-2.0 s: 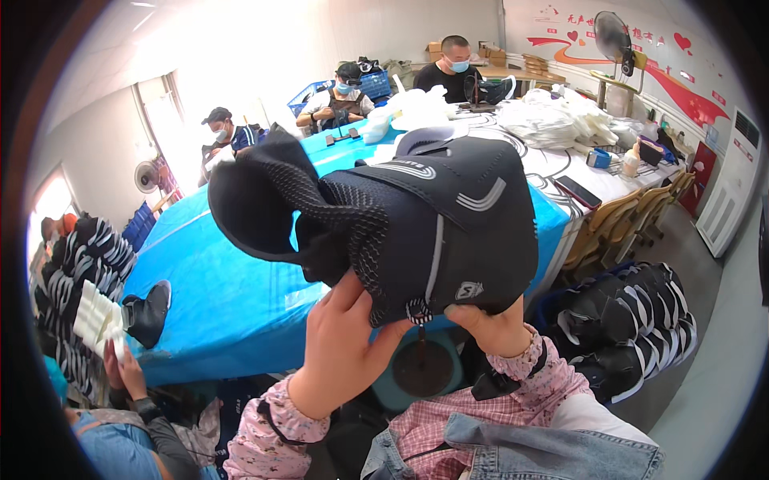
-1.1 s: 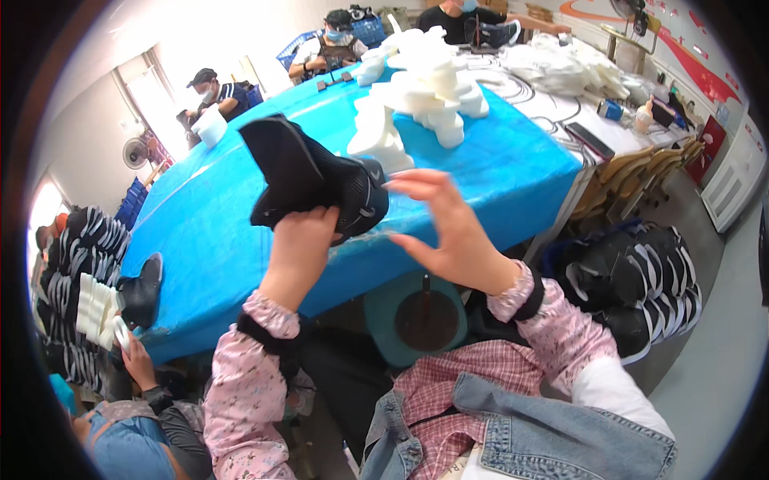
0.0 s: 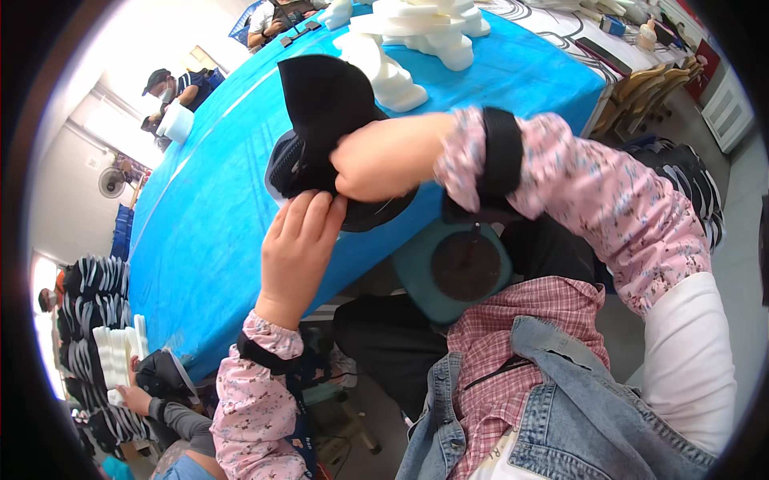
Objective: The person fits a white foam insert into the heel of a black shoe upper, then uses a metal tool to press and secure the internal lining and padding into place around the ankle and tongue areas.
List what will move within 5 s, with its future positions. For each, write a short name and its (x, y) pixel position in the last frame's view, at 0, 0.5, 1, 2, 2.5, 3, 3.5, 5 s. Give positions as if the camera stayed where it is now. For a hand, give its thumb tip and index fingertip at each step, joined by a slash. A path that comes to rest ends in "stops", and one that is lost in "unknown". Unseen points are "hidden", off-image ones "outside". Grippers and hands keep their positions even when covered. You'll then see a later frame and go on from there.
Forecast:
black shoe upper with gray trim: (327, 162) (341, 142) (342, 142) (343, 156) (336, 153) (322, 165) (467, 139) (483, 159)
left hand: (326, 227)/(339, 198) (333, 214)/(345, 188) (330, 208)/(340, 181) (355, 213)/(350, 184) (369, 208)/(350, 202) (353, 218)/(313, 229) (404, 290)/(397, 266) (391, 105)/(375, 63)
right hand: (373, 189)/(384, 182) (333, 179)/(334, 176) (347, 167)/(346, 162) (380, 211)/(376, 187) (379, 204)/(381, 180) (457, 159)/(441, 102) (540, 133)/(480, 124) (572, 184)/(488, 146)

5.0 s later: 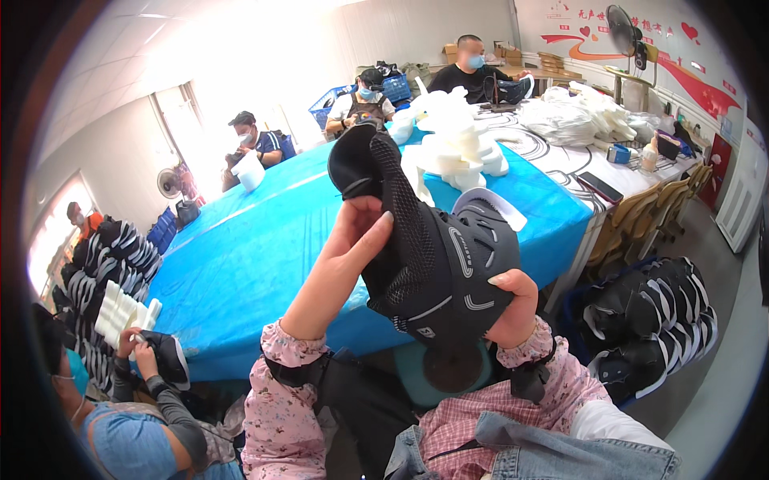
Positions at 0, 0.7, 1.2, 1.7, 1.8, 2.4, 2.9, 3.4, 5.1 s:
black shoe upper with gray trim: (435, 258) (454, 247) (468, 242) (448, 247) (432, 247) (396, 217) (429, 252) (417, 262) (451, 259)
left hand: (386, 222)/(389, 200) (405, 205)/(392, 194) (441, 301)/(421, 259) (440, 329)/(425, 293) (436, 337)/(426, 303) (414, 302)/(379, 269) (455, 343)/(445, 294) (433, 331)/(418, 302) (402, 190)/(385, 160)
right hand: (499, 280)/(449, 255) (524, 254)/(490, 240) (525, 243)/(489, 231) (485, 246)/(472, 224) (473, 242)/(457, 226) (457, 282)/(450, 237) (448, 313)/(442, 273) (449, 281)/(447, 251) (487, 274)/(469, 266)

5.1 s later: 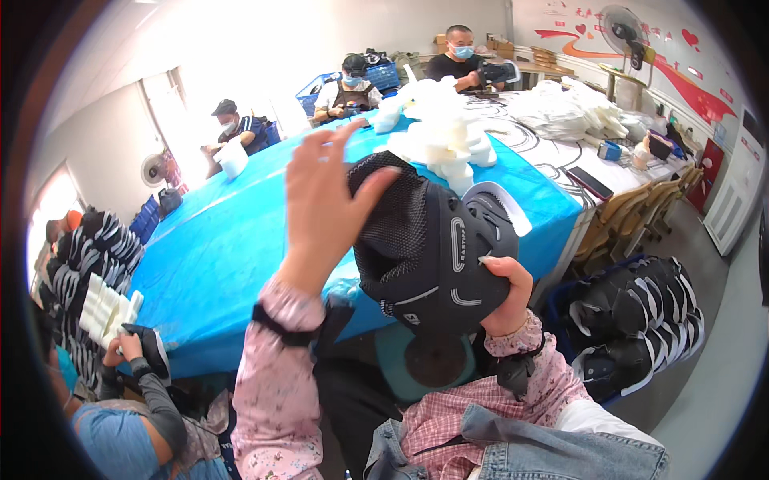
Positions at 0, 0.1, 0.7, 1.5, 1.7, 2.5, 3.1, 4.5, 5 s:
black shoe upper with gray trim: (439, 252) (459, 231) (454, 234) (472, 235) (465, 249) (468, 251) (455, 260) (431, 254) (366, 220)
left hand: (389, 178)/(373, 146) (401, 227)/(384, 197) (418, 299)/(403, 270) (436, 305)/(426, 268) (416, 287)/(428, 267) (402, 275)/(401, 253) (422, 277)/(418, 263) (423, 315)/(411, 300) (381, 270)/(373, 260)
right hand: (477, 269)/(458, 260) (475, 267)/(468, 253) (445, 288)/(436, 257) (526, 292)/(492, 238) (523, 299)/(486, 249) (527, 309)/(480, 258) (519, 276)/(478, 248) (442, 292)/(441, 260) (387, 267)/(379, 251)

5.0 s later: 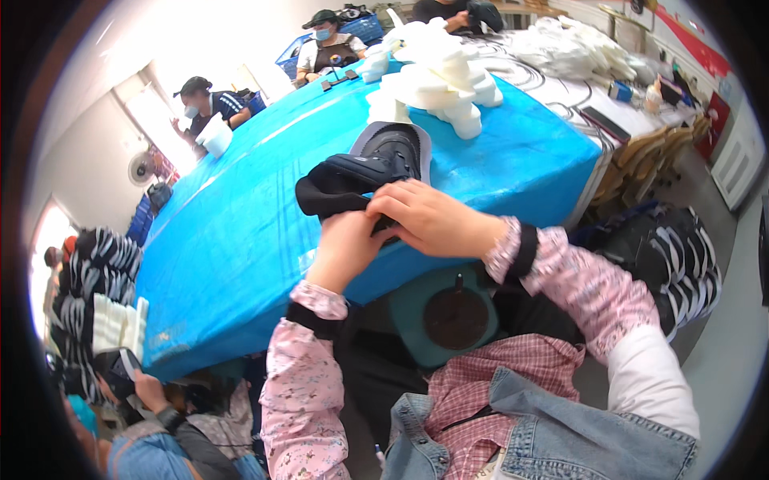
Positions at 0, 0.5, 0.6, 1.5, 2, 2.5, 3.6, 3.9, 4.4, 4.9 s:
black shoe upper with gray trim: (370, 178) (370, 177) (371, 178) (365, 190) (354, 184) (322, 209) (291, 220) (277, 214) (304, 219) (288, 229)
left hand: (392, 232)/(382, 221) (355, 222)/(364, 220) (362, 221)/(368, 222) (353, 226)/(358, 220) (350, 255)/(349, 242) (327, 250)/(308, 226) (231, 251)/(207, 234) (221, 252)/(233, 235) (234, 243)/(257, 224) (218, 292)/(226, 281)
right hand: (400, 228)/(389, 212) (395, 228)/(392, 225) (395, 230)/(391, 227) (370, 243)/(374, 239) (370, 234)/(373, 229) (348, 212)/(342, 192) (290, 122)/(284, 106) (323, 237)/(303, 216) (355, 238)/(354, 232) (338, 170)/(372, 182)

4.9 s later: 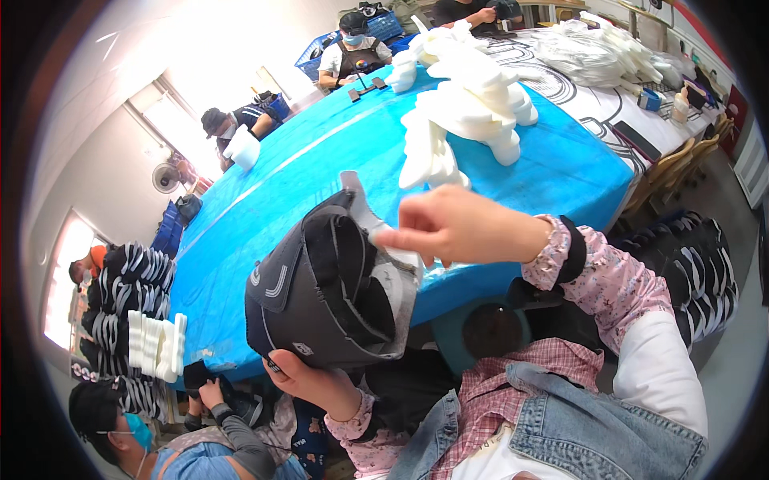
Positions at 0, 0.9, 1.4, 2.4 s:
black shoe upper with gray trim: (334, 282) (360, 285) (402, 312) (401, 323)
left hand: (275, 351)/(277, 333) (260, 334)/(277, 301) (280, 307)/(317, 277) (332, 230)/(348, 244)
right hand: (387, 243)/(416, 242) (427, 230)/(431, 196) (392, 299)/(392, 291) (382, 239)/(382, 231)

